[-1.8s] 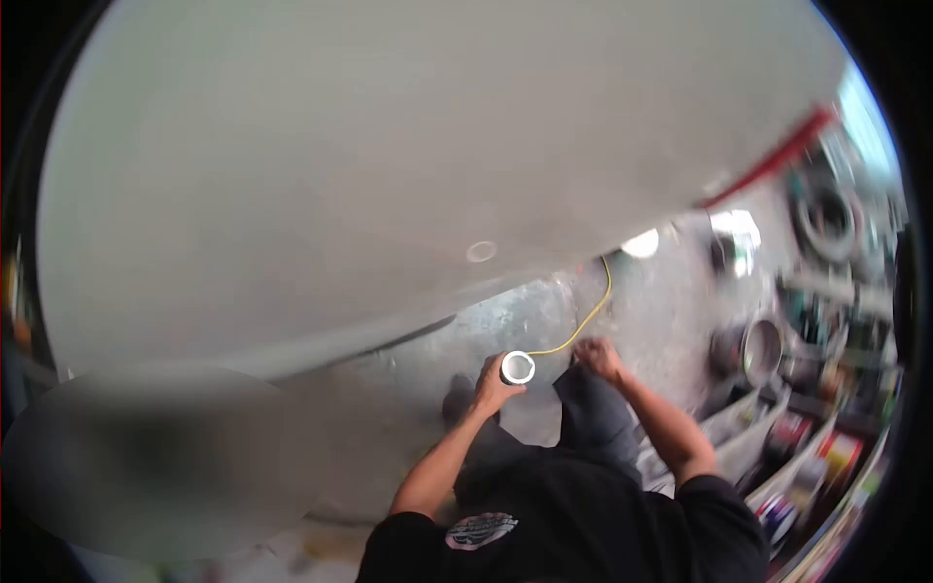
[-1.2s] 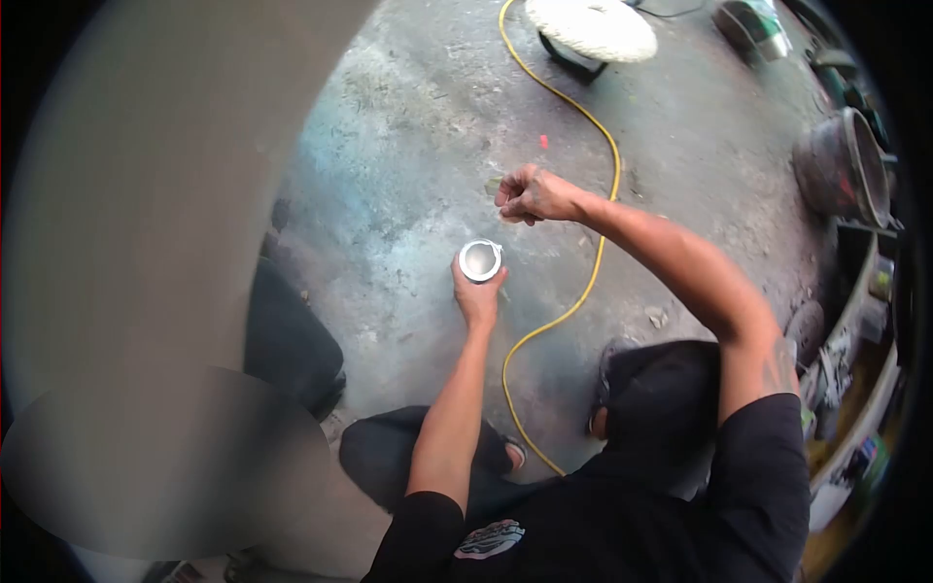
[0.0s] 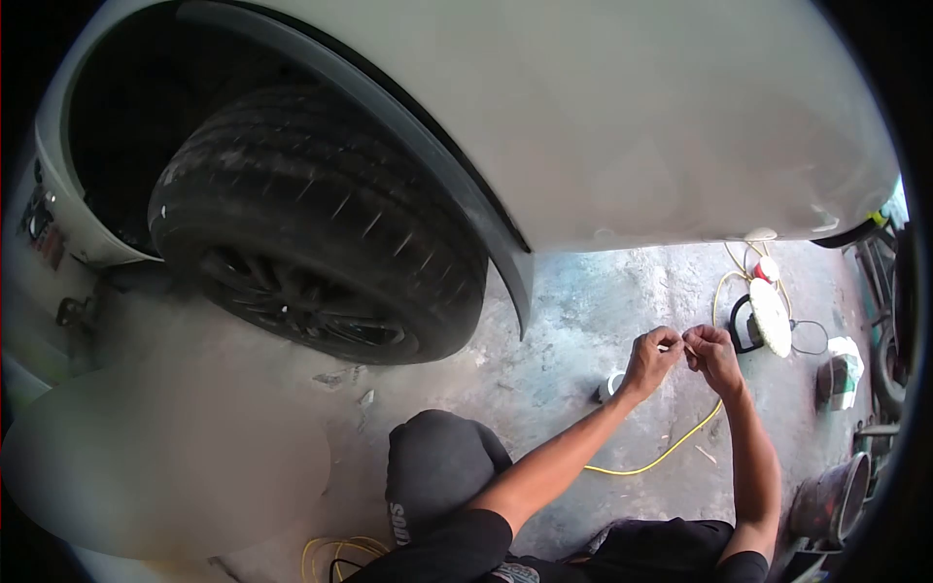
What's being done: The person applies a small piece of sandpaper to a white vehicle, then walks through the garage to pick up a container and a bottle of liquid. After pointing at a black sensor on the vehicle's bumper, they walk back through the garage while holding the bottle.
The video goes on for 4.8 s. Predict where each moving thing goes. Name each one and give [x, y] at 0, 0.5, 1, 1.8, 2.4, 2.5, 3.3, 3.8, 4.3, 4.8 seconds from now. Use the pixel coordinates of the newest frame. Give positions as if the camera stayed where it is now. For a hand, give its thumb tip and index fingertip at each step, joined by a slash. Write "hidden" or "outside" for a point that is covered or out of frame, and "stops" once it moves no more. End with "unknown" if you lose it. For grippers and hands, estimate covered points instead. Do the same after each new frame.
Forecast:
left hand: [682, 338]/[681, 338] [678, 336]/[674, 334] [690, 344]/[692, 334] [676, 358]/[675, 354] [692, 353]/[691, 348] [694, 354]/[692, 348] [694, 347]/[686, 356] [680, 344]/[676, 358] [682, 348]/[677, 353] [603, 381]/[607, 357]
right hand: [690, 330]/[686, 338] [684, 342]/[682, 339] [701, 345]/[697, 349] [684, 376]/[686, 373] [702, 356]/[697, 359] [701, 357]/[696, 365] [701, 357]/[699, 365] [689, 363]/[692, 363] [689, 359]/[686, 357] [686, 357]/[682, 353]

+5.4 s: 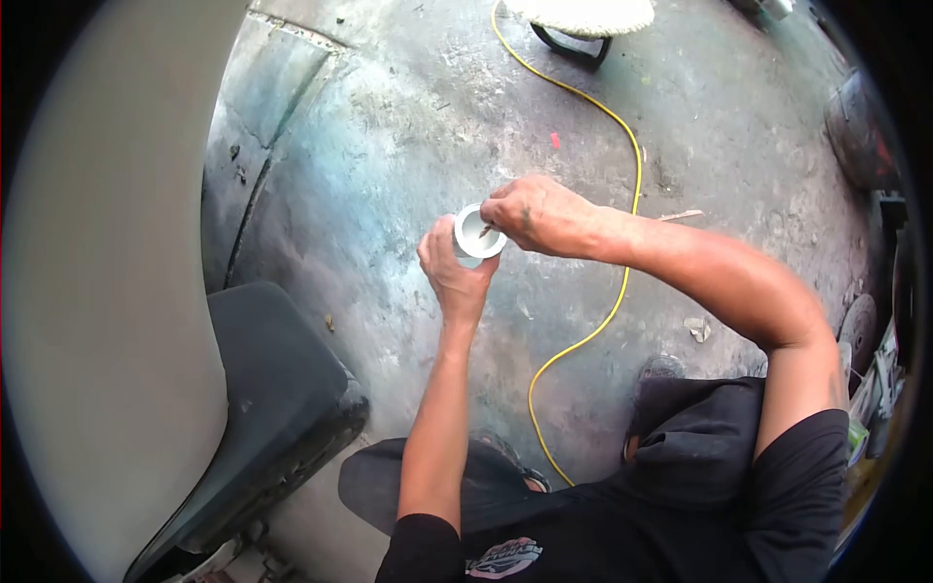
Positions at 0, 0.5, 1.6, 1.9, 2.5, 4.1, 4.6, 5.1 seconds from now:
small open can of white paint: [478, 235] [483, 223] [406, 204] [384, 245] [369, 288] [402, 264] stops
small pointed brown piece of sandpaper: [485, 229] hidden [431, 155] [383, 106] [294, 18] [286, 16] [285, 23] [281, 22]
left hand: [494, 243]/[454, 213] [501, 232]/[461, 198] [447, 217]/[397, 190] [429, 255]/[380, 230] [415, 282]/[366, 255] [423, 283]/[367, 249] [425, 282]/[372, 249] [426, 280]/[374, 246]
right hand: [503, 224]/[504, 220] [508, 222]/[514, 217] [459, 149]/[448, 142] [412, 114]/[401, 107] [329, 24]/[319, 30] [319, 25]/[310, 40] [309, 34]/[308, 39] [307, 32]/[306, 38]

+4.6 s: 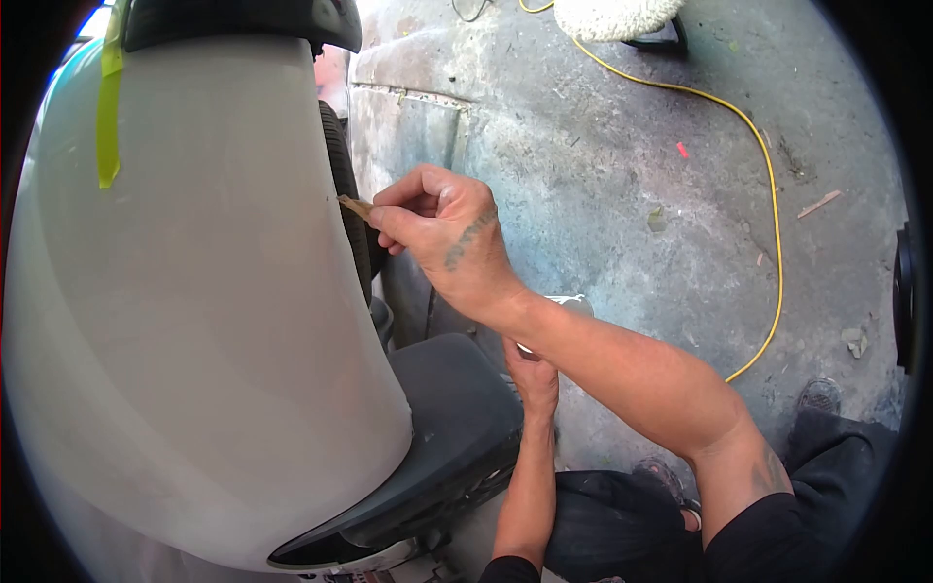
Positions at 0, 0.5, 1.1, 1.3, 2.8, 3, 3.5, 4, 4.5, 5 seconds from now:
small open can of white paint: [551, 319] [551, 319] [554, 317] [554, 318] [559, 308] [559, 308] [559, 311] [566, 306] [563, 315] [541, 323]
small pointed brown piece of sandpaper: [357, 207] [354, 207] [347, 208] [356, 204] [353, 203] [356, 206] [366, 193] [375, 203] [366, 199] [431, 193]
left hand: [568, 335]/[523, 309] [567, 334]/[523, 307] [569, 334]/[524, 306] [569, 333]/[522, 304] [565, 327]/[534, 308] [565, 325]/[533, 307] [564, 325]/[534, 307] [565, 332]/[546, 314] [563, 350]/[542, 331] [575, 326]/[539, 302]
right hand: [377, 209]/[381, 208] [375, 209]/[379, 207] [370, 208]/[374, 206] [376, 206]/[380, 205] [377, 203]/[379, 208] [376, 206]/[380, 205] [385, 197]/[388, 195] [394, 203]/[396, 203] [389, 201]/[390, 200] [449, 194]/[450, 192]

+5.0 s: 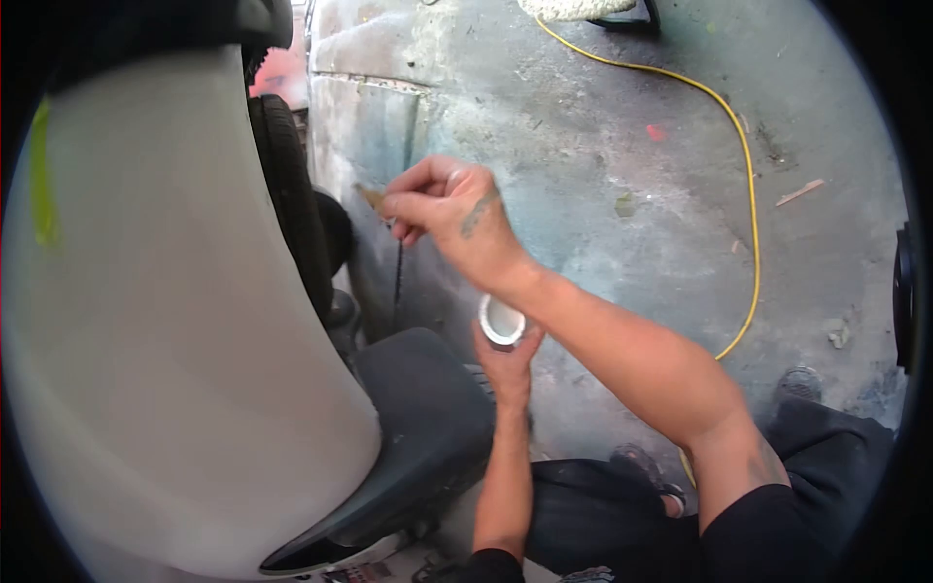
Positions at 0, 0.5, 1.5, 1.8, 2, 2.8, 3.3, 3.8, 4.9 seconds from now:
small open can of white paint: [503, 321] [523, 308] [529, 308] [528, 307] [528, 307] [530, 304] [531, 302] [532, 300] [455, 501]
small pointed brown piece of sandpaper: [372, 197] [307, 223] [283, 220] [288, 219] [287, 221] [285, 221] [293, 218] [282, 225] hidden
left hand: [539, 324]/[500, 298] [526, 343]/[498, 319] [538, 332]/[535, 321] [538, 335]/[530, 321] [536, 334]/[524, 318] [539, 330]/[499, 308] [543, 330]/[511, 306] [532, 326]/[503, 309] [484, 536]/[432, 461]
right hand: [391, 197]/[393, 194] [332, 224]/[334, 222] [308, 220]/[311, 221] [312, 220]/[315, 219] [311, 220]/[314, 219] [312, 221]/[318, 223] [317, 217]/[321, 217] [303, 223]/[308, 218] [624, 410]/[656, 375]

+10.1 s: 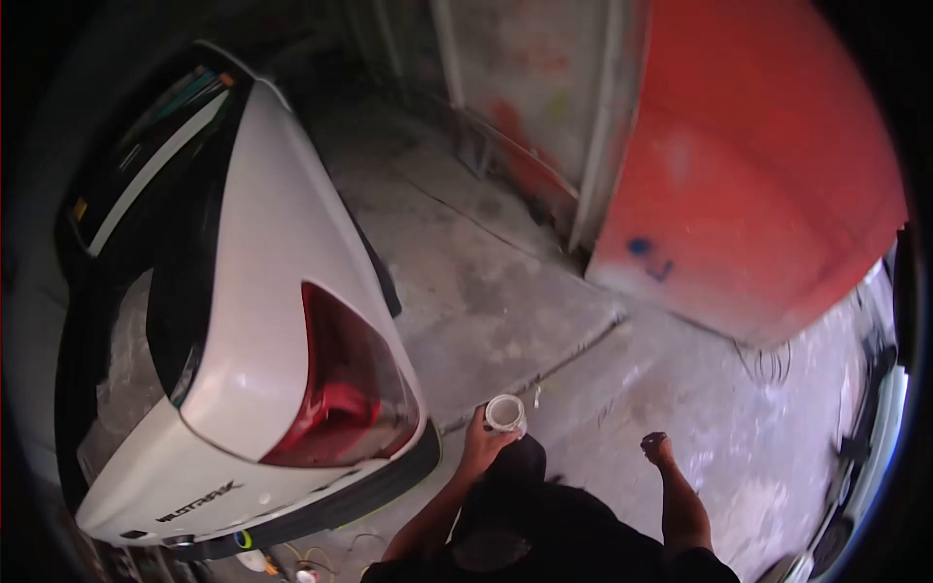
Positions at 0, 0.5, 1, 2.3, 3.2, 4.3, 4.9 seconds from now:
small open can of white paint: [504, 415] [455, 208] [401, 132] [322, 73] [314, 58] [325, 58] [347, 73]
left hand: [518, 427]/[499, 402] [467, 208]/[451, 207] [409, 128]/[395, 133] [326, 72]/[320, 74] [317, 57]/[313, 58] [325, 58]/[326, 58] [346, 74]/[347, 73]
right hand: [638, 442]/[638, 441] [570, 259]/[573, 256] [499, 164]/[503, 163] [363, 71]/[364, 72] [357, 73]/[359, 75] [344, 66]/[346, 67] [356, 81]/[358, 80]

